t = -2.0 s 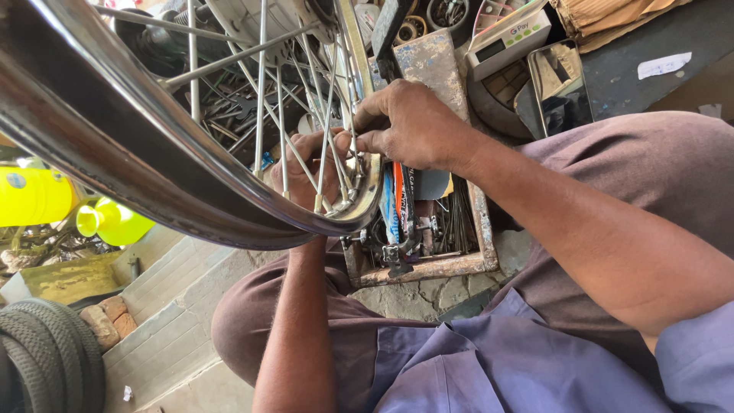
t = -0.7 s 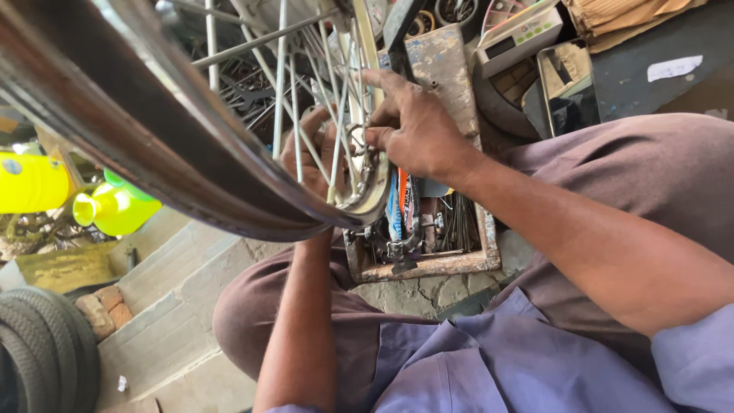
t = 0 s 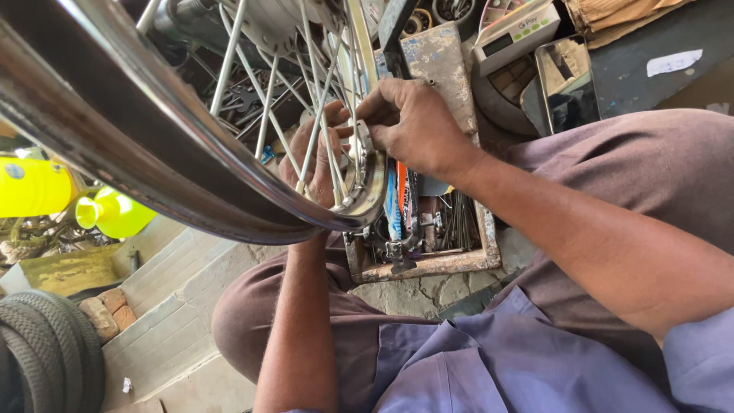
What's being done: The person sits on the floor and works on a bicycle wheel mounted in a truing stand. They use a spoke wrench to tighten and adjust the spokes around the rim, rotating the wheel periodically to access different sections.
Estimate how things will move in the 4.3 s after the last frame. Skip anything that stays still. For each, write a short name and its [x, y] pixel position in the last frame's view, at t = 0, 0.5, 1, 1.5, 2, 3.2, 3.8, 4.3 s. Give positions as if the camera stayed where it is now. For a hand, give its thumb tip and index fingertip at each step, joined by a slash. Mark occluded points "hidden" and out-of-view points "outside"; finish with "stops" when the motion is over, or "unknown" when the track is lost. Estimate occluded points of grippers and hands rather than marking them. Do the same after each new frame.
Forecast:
small metal ring spoke wrench: [362, 138] [367, 132] [387, 157] [370, 116] [358, 126] [360, 134] [368, 121] [359, 132]
left hand: [327, 132]/[331, 108] [327, 133]/[332, 117] [356, 164]/[360, 135] [320, 127]/[328, 103] [328, 129]/[322, 95] [352, 134]/[339, 123] [342, 127]/[327, 115] [336, 124]/[327, 118]
right hand: [365, 133]/[359, 117] [367, 137]/[361, 118] [385, 169]/[397, 158] [377, 119]/[378, 115] [360, 121]/[359, 107] [360, 139]/[367, 124] [378, 124]/[367, 97] [365, 130]/[364, 115]

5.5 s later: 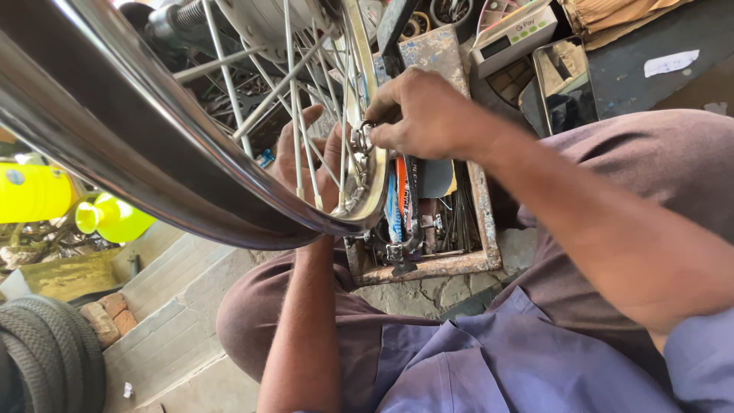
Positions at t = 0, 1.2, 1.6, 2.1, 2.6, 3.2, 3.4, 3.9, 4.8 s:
small metal ring spoke wrench: [364, 135] [364, 122] [353, 124] [357, 132] [360, 141] [363, 147] [356, 143] [389, 133] [365, 136]
left hand: [343, 126]/[319, 110] [338, 127]/[328, 106] [318, 130]/[329, 112] [341, 134]/[339, 121] [339, 149]/[336, 128] [351, 136]/[341, 141] [339, 133]/[340, 121] [329, 134]/[336, 120] [316, 126]/[354, 101]
right hand: [366, 141]/[373, 117] [364, 125]/[369, 95] [361, 132]/[359, 106] [365, 140]/[360, 120] [362, 136]/[368, 122] [369, 154]/[362, 89] [368, 150]/[366, 89] [381, 134]/[376, 96] [370, 130]/[370, 113]

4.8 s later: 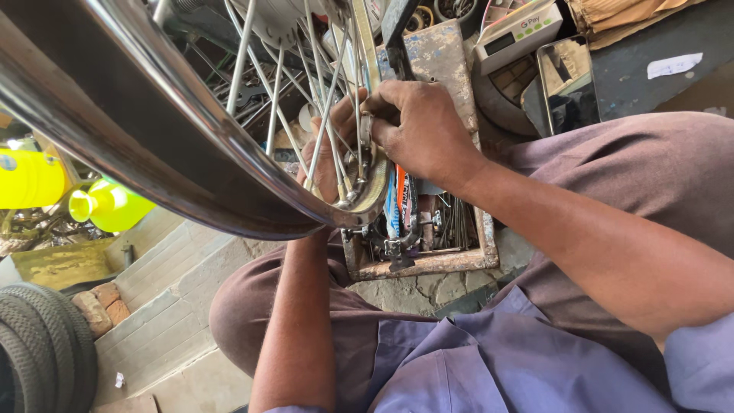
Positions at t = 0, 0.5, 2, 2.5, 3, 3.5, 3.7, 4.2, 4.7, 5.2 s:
small metal ring spoke wrench: [366, 130] [366, 134] [357, 117] [361, 125] [358, 126] [352, 143] [361, 159] [369, 111] [369, 120] [363, 120]
left hand: [317, 118]/[356, 94] [328, 134]/[351, 101] [326, 123]/[317, 96] [341, 120]/[346, 111] [339, 121]/[347, 107] [332, 142]/[344, 128] [345, 138]/[342, 133] [334, 135]/[347, 144] [344, 126]/[345, 126] [345, 122]/[340, 116]
right hand: [371, 124]/[372, 106] [384, 134]/[383, 106] [361, 121]/[356, 100] [363, 126]/[359, 107] [361, 130]/[355, 107] [364, 145]/[377, 132] [372, 166]/[370, 148] [364, 116]/[364, 110] [368, 125]/[364, 103] [370, 129]/[365, 97]

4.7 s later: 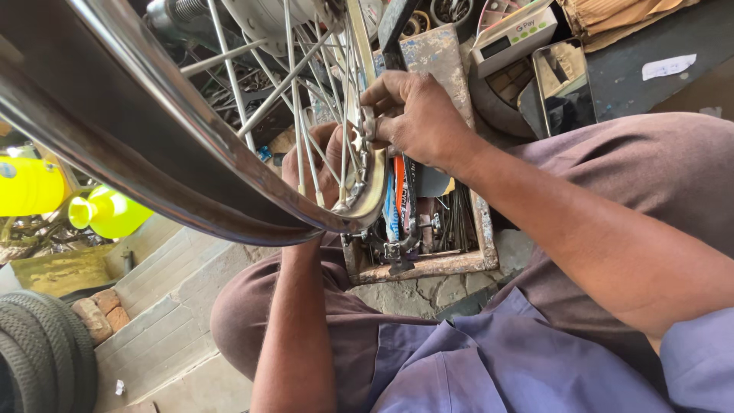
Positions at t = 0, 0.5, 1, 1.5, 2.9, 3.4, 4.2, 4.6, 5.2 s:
small metal ring spoke wrench: [367, 124] [361, 125] [364, 136] [367, 132] [360, 152] [356, 151] [367, 119] [362, 114] [364, 130]
left hand: [342, 131]/[344, 131] [343, 126]/[339, 121] [344, 138]/[336, 128] [343, 128]/[327, 113] [338, 131]/[342, 124] [342, 129]/[340, 127] [331, 132]/[319, 115] [336, 116]/[337, 99] [323, 124]/[332, 103]
right hand: [366, 129]/[363, 108] [368, 133]/[363, 102] [369, 149]/[357, 123] [373, 133]/[369, 118] [367, 149]/[357, 128] [364, 157]/[355, 129] [377, 124]/[364, 92] [371, 119]/[361, 85] [362, 138]/[350, 115]

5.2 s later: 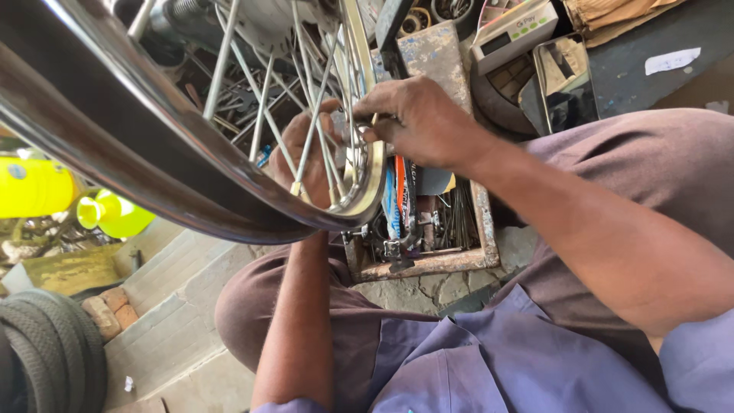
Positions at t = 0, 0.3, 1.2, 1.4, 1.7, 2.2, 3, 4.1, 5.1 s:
left hand: [322, 124]/[331, 102] [326, 130]/[321, 106] [331, 121]/[337, 119] [333, 121]/[335, 117] [335, 124]/[325, 110] [329, 135]/[314, 119] [340, 123]/[330, 114] [345, 121]/[322, 103] [343, 124]/[318, 101]
right hand: [361, 137]/[350, 114] [351, 140]/[343, 115] [360, 135]/[353, 113] [356, 134]/[352, 112] [355, 135]/[369, 123] [358, 120]/[363, 108] [351, 130]/[349, 110] [368, 124]/[361, 107] [371, 131]/[363, 112]

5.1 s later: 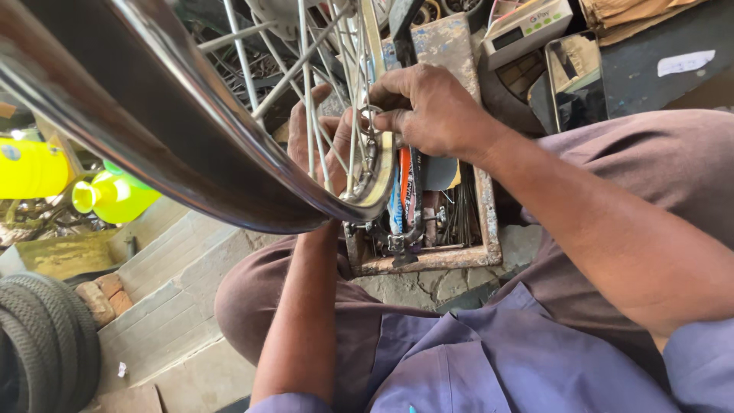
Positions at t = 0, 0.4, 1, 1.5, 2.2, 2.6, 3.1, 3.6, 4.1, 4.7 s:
chrome spoked wheel: [227, 111] [221, 92] [224, 105] [228, 106] [222, 95] [223, 102] stops
small metal ring spoke wrench: [369, 120] [360, 115] [359, 114] [359, 128] [364, 147] [369, 129] [367, 140] [364, 132] [373, 114] [363, 112]
left hand: [350, 115]/[325, 90] [336, 112]/[319, 94] [329, 115]/[334, 92] [342, 122]/[339, 109] [344, 161]/[338, 140] [352, 129]/[350, 108] [343, 150]/[359, 121] [335, 116]/[345, 113] [330, 104]/[325, 88] [346, 109]/[350, 111]
right hand: [378, 122]/[370, 103] [369, 117]/[361, 92] [367, 117]/[362, 95] [365, 124]/[366, 97] [377, 153]/[362, 131] [378, 129]/[362, 117] [382, 147]/[357, 110] [371, 146]/[361, 103] [372, 108]/[358, 91] [360, 122]/[359, 93]

